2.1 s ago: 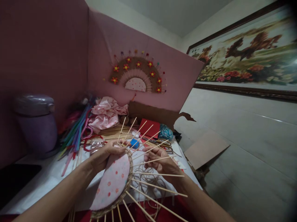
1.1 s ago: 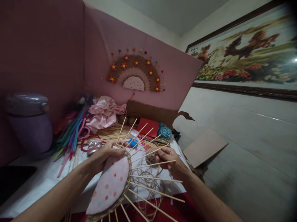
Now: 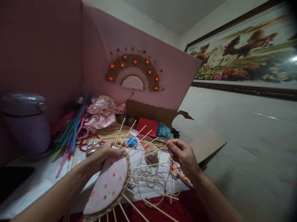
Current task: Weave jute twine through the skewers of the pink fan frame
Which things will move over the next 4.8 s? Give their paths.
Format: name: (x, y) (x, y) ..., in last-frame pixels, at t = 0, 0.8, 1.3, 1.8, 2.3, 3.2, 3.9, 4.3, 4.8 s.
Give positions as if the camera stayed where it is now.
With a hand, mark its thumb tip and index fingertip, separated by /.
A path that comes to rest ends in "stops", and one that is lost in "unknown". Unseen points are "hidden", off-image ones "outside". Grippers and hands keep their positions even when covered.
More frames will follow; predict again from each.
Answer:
right hand: (169, 143)/(168, 146) (160, 156)/(158, 158) (154, 147)/(152, 152) (151, 145)/(150, 153) (150, 149)/(150, 159) (176, 152)/(175, 159) (211, 167)/(216, 171) (189, 151)/(189, 152) (173, 154)/(171, 155)

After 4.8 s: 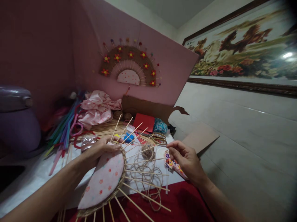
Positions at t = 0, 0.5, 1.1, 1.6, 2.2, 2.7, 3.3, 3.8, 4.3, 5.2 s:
jute twine strand: (146, 174) (145, 174) (142, 173) (141, 173) (140, 173) (140, 173) (140, 173) (140, 175) stops
right hand: (168, 148)/(167, 149) (156, 158)/(157, 167) (149, 149)/(149, 151) (147, 152)/(145, 154) (147, 154)/(146, 156) (147, 154)/(147, 157) (147, 155)/(145, 158) (146, 159)/(143, 160) stops

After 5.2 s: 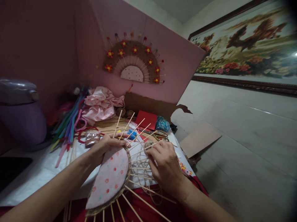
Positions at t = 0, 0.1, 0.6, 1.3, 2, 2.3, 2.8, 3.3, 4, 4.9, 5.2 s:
floral hot glue gun: (184, 168) (184, 168) (184, 168) (184, 168) (184, 168) (184, 168) (184, 168) (176, 161) (177, 157) (194, 146) (171, 155)
right hand: (149, 156)/(148, 158) (149, 156)/(147, 157) (148, 156)/(147, 158) (147, 156)/(146, 158) (149, 155)/(147, 156) (157, 145)/(154, 145) (177, 147)/(176, 150) (179, 170)/(176, 156) (180, 164)/(181, 160) (195, 150)/(189, 147) (171, 161)/(170, 172)

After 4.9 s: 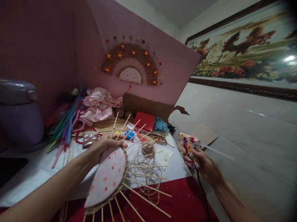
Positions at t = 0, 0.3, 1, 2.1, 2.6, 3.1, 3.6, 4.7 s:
floral hot glue gun: (189, 146) (167, 154) (153, 153) (152, 153) (152, 153) (153, 152) (154, 152) (177, 152)
right hand: (191, 149)/(185, 147) (167, 161)/(166, 171) (149, 160)/(157, 171) (148, 160)/(160, 170) (149, 160)/(160, 170) (150, 159)/(161, 174) (150, 158)/(161, 174) (176, 157)/(175, 155)

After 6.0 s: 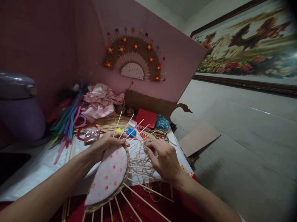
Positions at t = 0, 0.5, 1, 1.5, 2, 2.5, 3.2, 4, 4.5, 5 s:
right hand: (148, 148)/(147, 151) (146, 153)/(145, 157) (146, 156)/(145, 160) (146, 156)/(145, 160) (145, 156)/(146, 160) (146, 155)/(146, 160) (146, 155)/(145, 159) (147, 157)/(148, 158) (149, 155)/(143, 154) (149, 155)/(143, 153)

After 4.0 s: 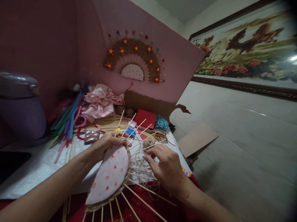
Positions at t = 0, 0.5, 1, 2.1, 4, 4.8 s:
pink fan frame with skewers: (113, 172) (113, 172) (113, 172) (113, 172) (110, 166) (110, 166)
jute twine strand: (143, 170) (143, 170) (143, 170) (144, 170) (150, 168) (149, 167)
left hand: (129, 141)/(129, 136) (128, 141)/(129, 136) (128, 141)/(129, 136) (128, 141)/(129, 136) (120, 135)/(123, 128) (120, 135)/(124, 129)
right hand: (146, 156)/(147, 157) (148, 155)/(143, 153) (149, 154)/(143, 152) (152, 154)/(146, 150) (170, 148)/(168, 143) (155, 169)/(154, 168)

